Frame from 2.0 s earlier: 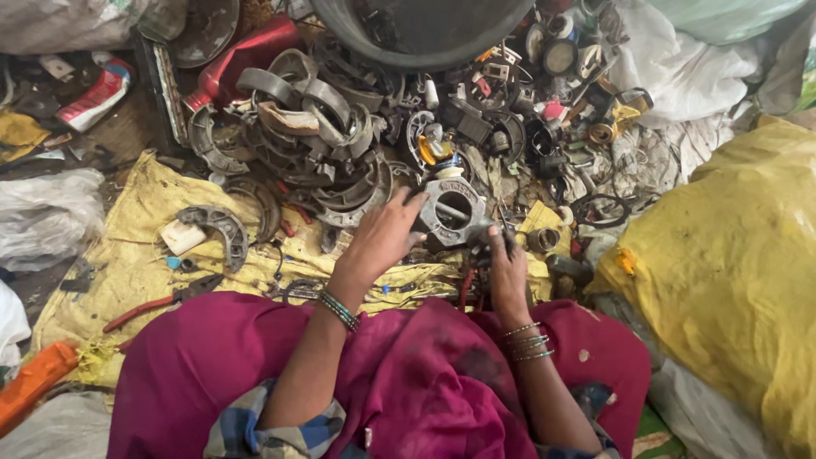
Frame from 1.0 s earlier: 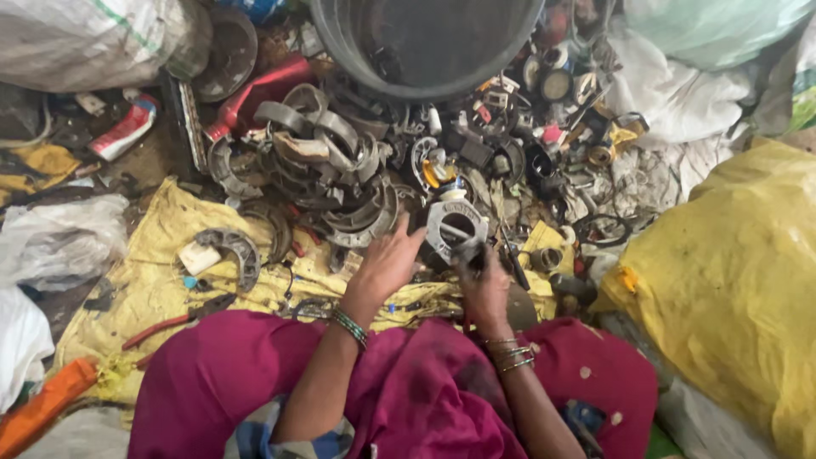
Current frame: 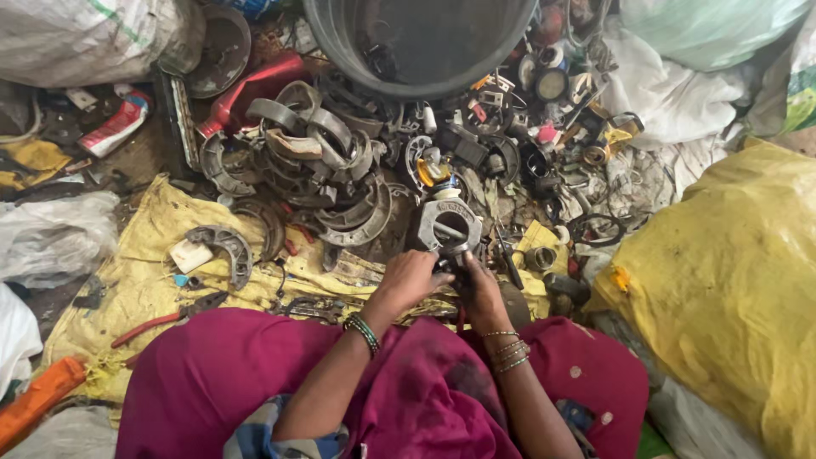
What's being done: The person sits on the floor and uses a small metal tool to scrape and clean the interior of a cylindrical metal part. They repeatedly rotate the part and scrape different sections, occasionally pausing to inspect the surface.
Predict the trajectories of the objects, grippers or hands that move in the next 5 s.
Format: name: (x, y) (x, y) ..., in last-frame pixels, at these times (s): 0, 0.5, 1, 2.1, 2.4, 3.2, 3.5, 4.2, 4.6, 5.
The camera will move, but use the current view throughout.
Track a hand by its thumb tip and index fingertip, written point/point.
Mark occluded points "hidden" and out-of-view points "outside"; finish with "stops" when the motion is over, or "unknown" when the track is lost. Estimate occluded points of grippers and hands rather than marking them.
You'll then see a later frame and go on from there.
small cylindrical metal piston: (453, 265) (469, 268) (519, 255) (475, 247) (469, 253) (459, 259) (456, 260) (467, 250) (477, 250) (467, 258)
left hand: (451, 277)/(433, 267) (470, 286)/(451, 288) (465, 261)/(455, 257) (426, 207)/(410, 200) (429, 215)/(413, 205) (433, 211)/(414, 201) (433, 213)/(416, 205) (435, 216)/(417, 204) (432, 224)/(417, 214) (439, 250)/(426, 241)
right hand: (472, 253)/(453, 250) (485, 258)/(482, 254) (543, 233)/(510, 246) (467, 250)/(490, 231) (462, 252)/(485, 229) (455, 261)/(473, 237) (453, 263)/(469, 237) (458, 254)/(483, 226) (467, 255)/(493, 233) (485, 247)/(469, 249)

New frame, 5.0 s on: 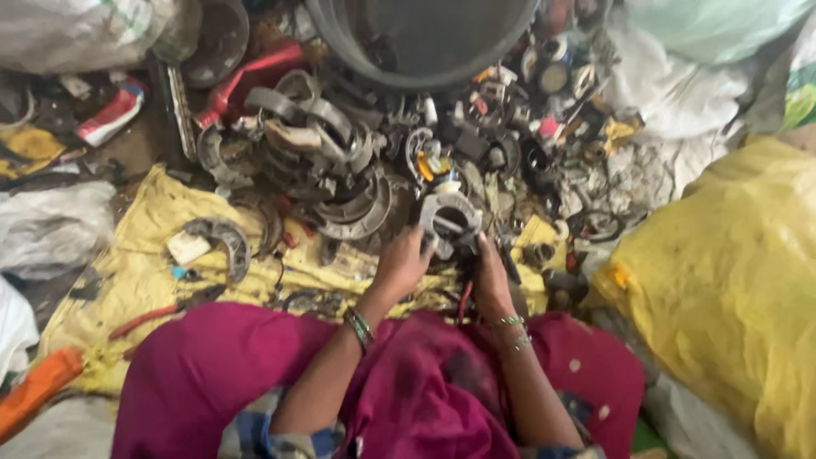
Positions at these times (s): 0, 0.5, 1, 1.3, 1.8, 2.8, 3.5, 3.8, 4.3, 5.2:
small cylindrical metal piston: (464, 251) (486, 250) (494, 250) (481, 249) (479, 212) (477, 212) (467, 214) (475, 224) (473, 233) (477, 222)
left hand: (437, 242)/(424, 234) (452, 317)/(459, 294) (435, 283)/(443, 268) (450, 134)/(435, 70) (476, 222)/(468, 191) (470, 225)/(467, 206) (475, 243)/(468, 194) (475, 245)/(477, 202) (470, 252)/(469, 219) (468, 234)/(468, 210)
right hand: (482, 240)/(466, 242) (506, 238)/(478, 233) (513, 242)/(495, 238) (497, 236)/(477, 237) (505, 214)/(477, 210) (478, 231)/(498, 198) (480, 253)/(495, 194) (479, 235)/(478, 213) (471, 241)/(475, 228) (479, 230)/(482, 211)

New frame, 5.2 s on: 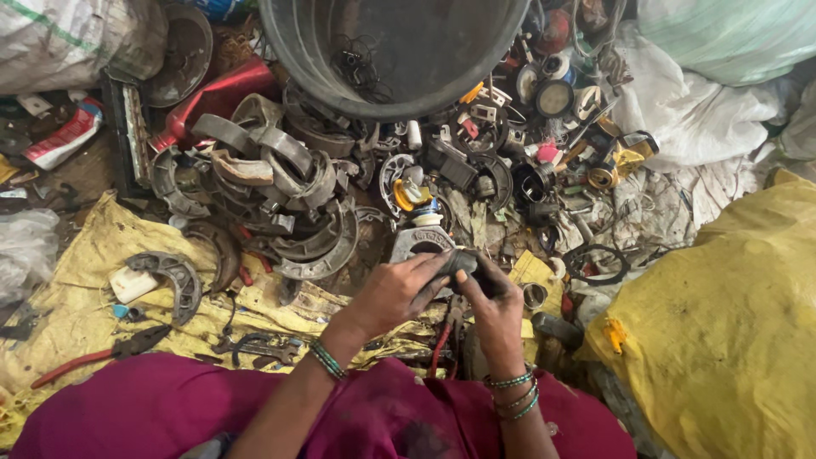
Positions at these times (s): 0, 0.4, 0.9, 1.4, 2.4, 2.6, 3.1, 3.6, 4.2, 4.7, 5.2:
small cylindrical metal piston: (459, 266) (463, 265) (462, 266) (447, 268) (445, 275) (441, 276) (421, 265) (423, 268) (393, 248) (400, 246) (400, 247)
black-handled screwdriver: (499, 291) (499, 291) (499, 291) (499, 291) (499, 291) (499, 291) (499, 291) (499, 291) (450, 292) stops
left hand: (444, 284)/(447, 254) (443, 275)/(453, 250) (451, 272)/(450, 248) (463, 300)/(454, 249) (459, 312)/(456, 262) (459, 302)/(451, 263) (440, 286)/(433, 256) (440, 293)/(433, 253) (411, 271)/(393, 228) (416, 272)/(399, 225) (418, 275)/(402, 227)
right hand: (460, 275)/(468, 251) (461, 274)/(474, 254) (468, 273)/(469, 256) (484, 271)/(465, 273) (477, 277)/(472, 264) (467, 282)/(467, 269) (548, 268)/(549, 260) (509, 299)/(514, 300) (457, 309)/(459, 282) stops

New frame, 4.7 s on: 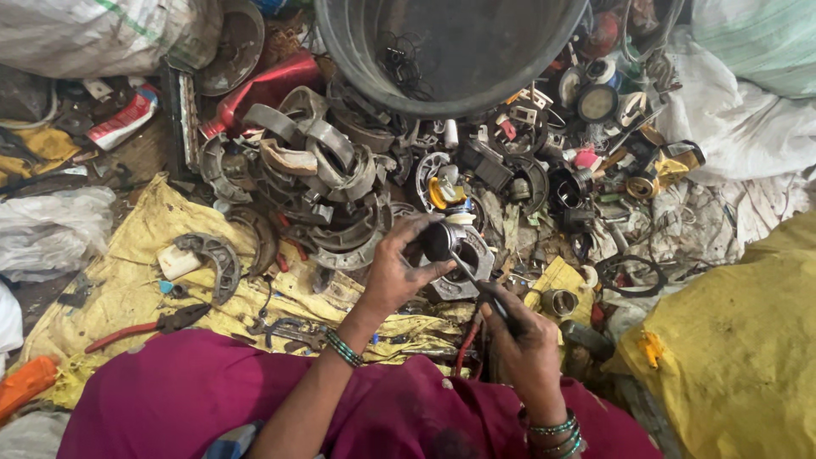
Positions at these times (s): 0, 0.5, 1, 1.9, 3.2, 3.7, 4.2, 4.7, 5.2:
small cylindrical metal piston: (441, 241) (442, 242) (443, 245) (460, 262) (462, 262) (487, 275) (496, 285) stops
black-handled screwdriver: (485, 292) (488, 293) (490, 291) (515, 284) (522, 275) hidden hidden hidden hidden
left hand: (456, 268)/(442, 220) (457, 271)/(444, 222) (460, 275)/(443, 222) (479, 288)/(462, 240) (482, 289)/(467, 239) (496, 302)/(490, 253) (495, 304)/(489, 266) (489, 293)/(494, 256) (481, 287)/(487, 259)
right hand: (487, 309)/(490, 282) (489, 307)/(493, 282) (491, 305)/(494, 281) (515, 297)/(517, 275) (521, 293)/(526, 274) (523, 280)/(503, 268) (514, 284)/(499, 274) (510, 285)/(497, 274) (503, 288)/(498, 269)

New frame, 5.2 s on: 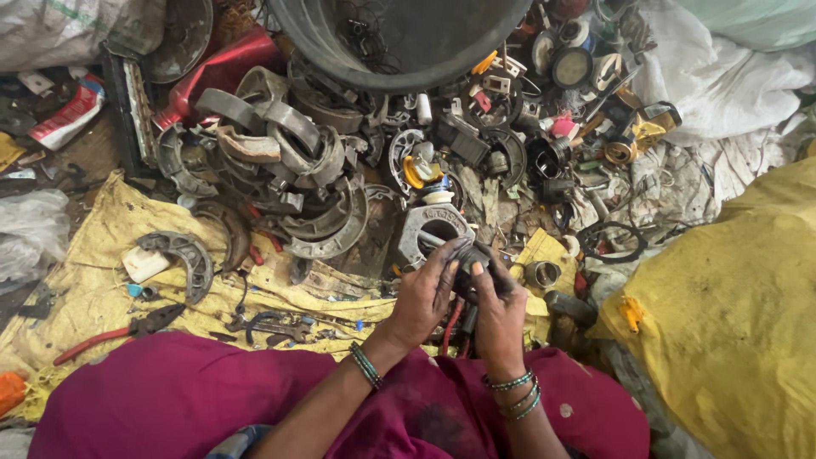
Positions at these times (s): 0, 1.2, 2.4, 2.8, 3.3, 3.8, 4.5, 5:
small cylindrical metal piston: (471, 268) (478, 267) (481, 303) (477, 302) (477, 304) (477, 302) (473, 290) (479, 282)
left hand: (455, 266)/(459, 238) (471, 280)/(469, 239) (471, 311)/(474, 294) (467, 309)/(472, 284) (475, 301)/(469, 276) (474, 301)/(473, 273) (468, 278)/(461, 265) (456, 281)/(463, 269)
right hand: (478, 266)/(472, 247) (504, 260)/(477, 257) (478, 278)/(473, 291) (479, 281)/(472, 299) (484, 275)/(471, 287) (483, 265)/(468, 283) (489, 262)/(470, 278) (500, 258)/(474, 275)

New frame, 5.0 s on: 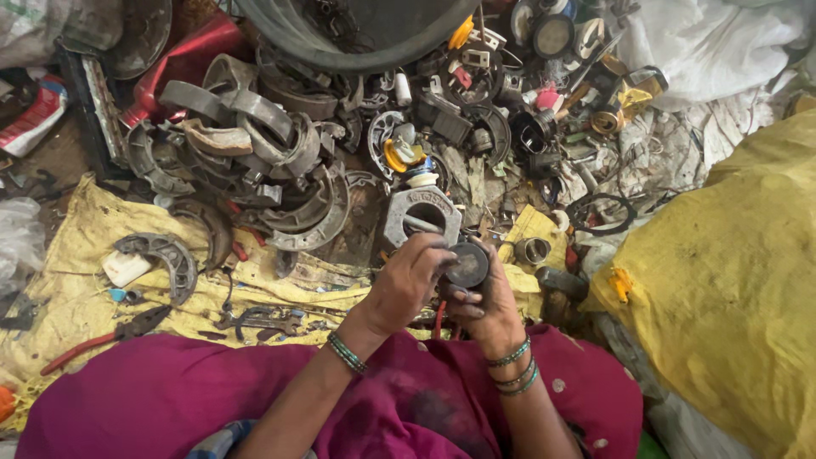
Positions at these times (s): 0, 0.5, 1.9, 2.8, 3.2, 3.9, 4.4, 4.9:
small cylindrical metal piston: (465, 265) (445, 248) (459, 256) (466, 261) (466, 247) (472, 267) (483, 260) (460, 257)
left hand: (441, 266)/(447, 254) (428, 235)/(426, 221) (444, 252)/(445, 237) (435, 257)/(434, 242) (443, 256)/(440, 242) (448, 258)/(437, 266) (455, 258)/(444, 256) (420, 251)/(414, 255)
right hand: (487, 240)/(461, 259) (483, 241)/(446, 230) (485, 246)/(453, 243) (442, 276)/(458, 235) (465, 257)/(467, 230) (481, 262)/(469, 251) (524, 259)/(494, 236) (487, 265)/(471, 229)

